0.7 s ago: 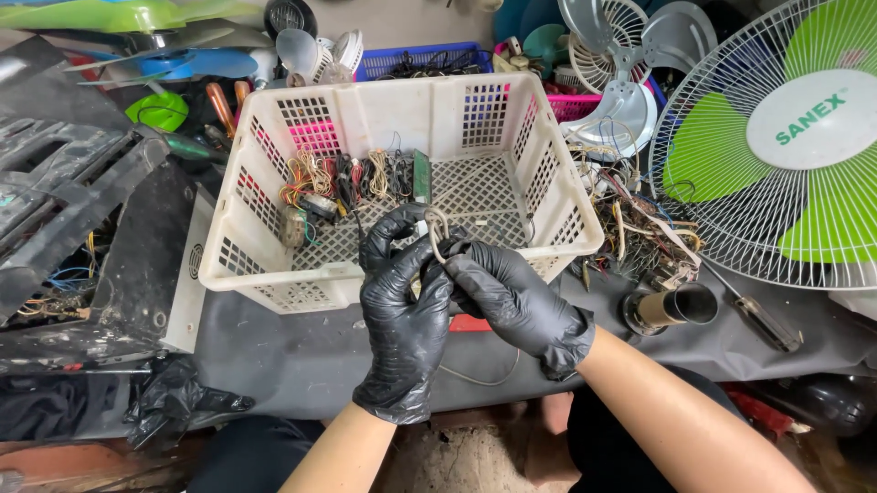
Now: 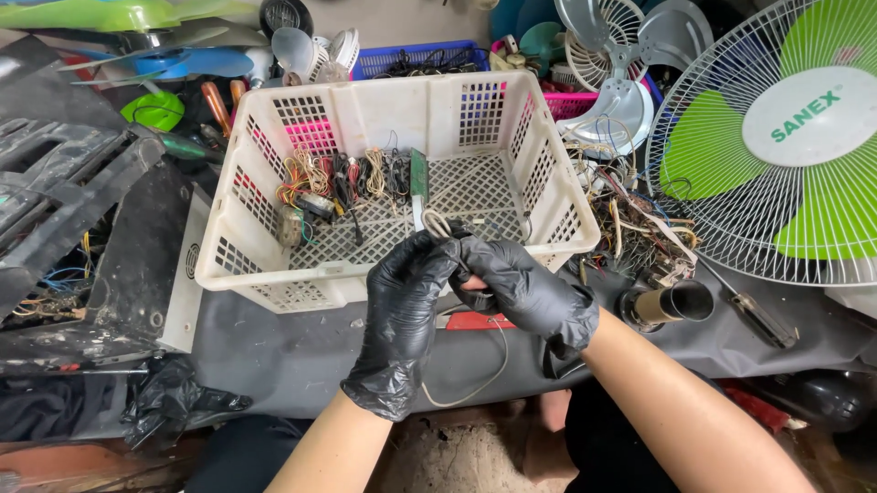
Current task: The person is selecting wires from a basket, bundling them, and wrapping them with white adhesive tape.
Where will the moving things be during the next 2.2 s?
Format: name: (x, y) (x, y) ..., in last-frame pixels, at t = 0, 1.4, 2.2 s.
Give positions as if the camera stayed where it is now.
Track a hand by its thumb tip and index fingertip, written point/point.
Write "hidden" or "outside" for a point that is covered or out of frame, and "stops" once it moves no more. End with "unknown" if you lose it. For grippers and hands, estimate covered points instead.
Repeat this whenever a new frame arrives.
coiled white cable: (440, 230) (438, 248) (434, 237)
left hand: (463, 246)/(459, 241) (430, 232)/(430, 232) (456, 248)/(442, 229)
right hand: (464, 255)/(464, 280) (460, 236)/(443, 238) (462, 255)/(454, 267)

